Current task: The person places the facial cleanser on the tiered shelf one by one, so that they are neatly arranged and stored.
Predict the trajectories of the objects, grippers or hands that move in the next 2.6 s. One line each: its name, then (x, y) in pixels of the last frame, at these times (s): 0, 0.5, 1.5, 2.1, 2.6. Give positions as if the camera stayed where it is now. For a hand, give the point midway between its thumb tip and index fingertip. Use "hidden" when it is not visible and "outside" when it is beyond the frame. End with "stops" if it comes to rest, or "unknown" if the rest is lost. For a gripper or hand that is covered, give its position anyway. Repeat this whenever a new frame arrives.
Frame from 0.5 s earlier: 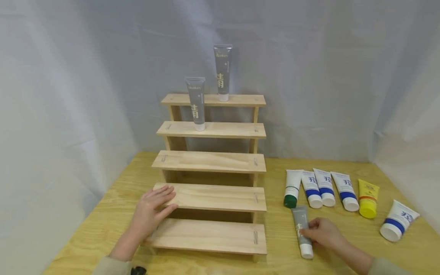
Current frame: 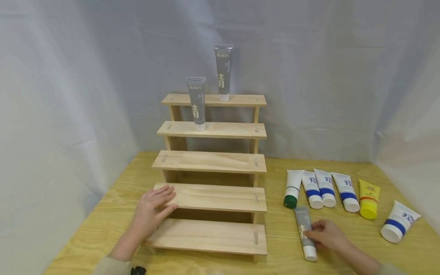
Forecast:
gray tube with white cap: hidden hidden (293, 147) (275, 119) (256, 110)

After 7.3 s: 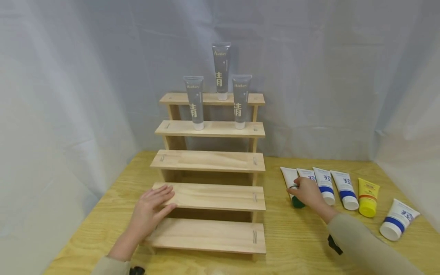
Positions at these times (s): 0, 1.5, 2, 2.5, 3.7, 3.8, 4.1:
white tube with green cap: (291, 184) hidden (298, 183) (297, 179) (291, 155) (288, 153) (277, 147)

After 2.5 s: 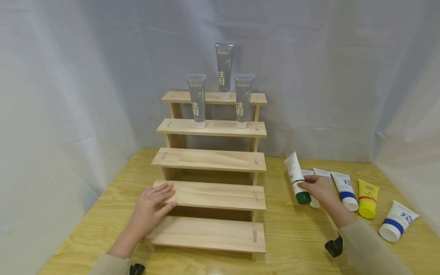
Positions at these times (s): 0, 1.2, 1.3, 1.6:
white tube with green cap: (297, 179) (292, 155) (289, 154) (278, 147)
right hand: (288, 179) (287, 164) (282, 162) (270, 155)

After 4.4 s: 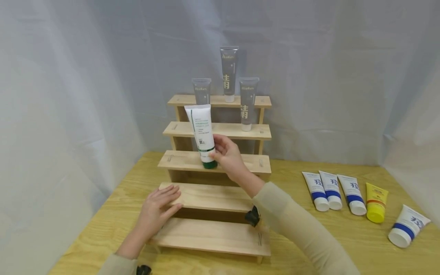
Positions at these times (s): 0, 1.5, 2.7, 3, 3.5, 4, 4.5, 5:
right hand: (202, 145) (200, 150) (211, 152) (231, 156) (265, 164) (289, 173) (306, 178) unknown

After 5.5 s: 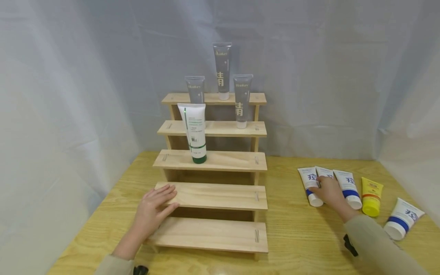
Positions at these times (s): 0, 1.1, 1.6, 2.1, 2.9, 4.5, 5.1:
white tube with blue band: (310, 186) (308, 184) (305, 179) (302, 174) (294, 157) (245, 132) (243, 134)

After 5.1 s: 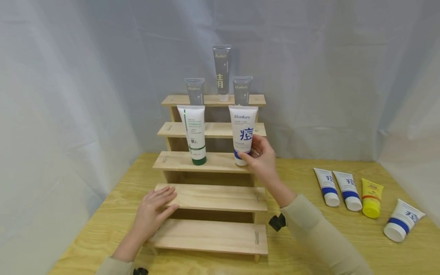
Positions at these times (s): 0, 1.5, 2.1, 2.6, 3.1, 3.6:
right hand: (235, 145) (234, 144) (235, 145) (248, 149) (264, 156) (284, 166)

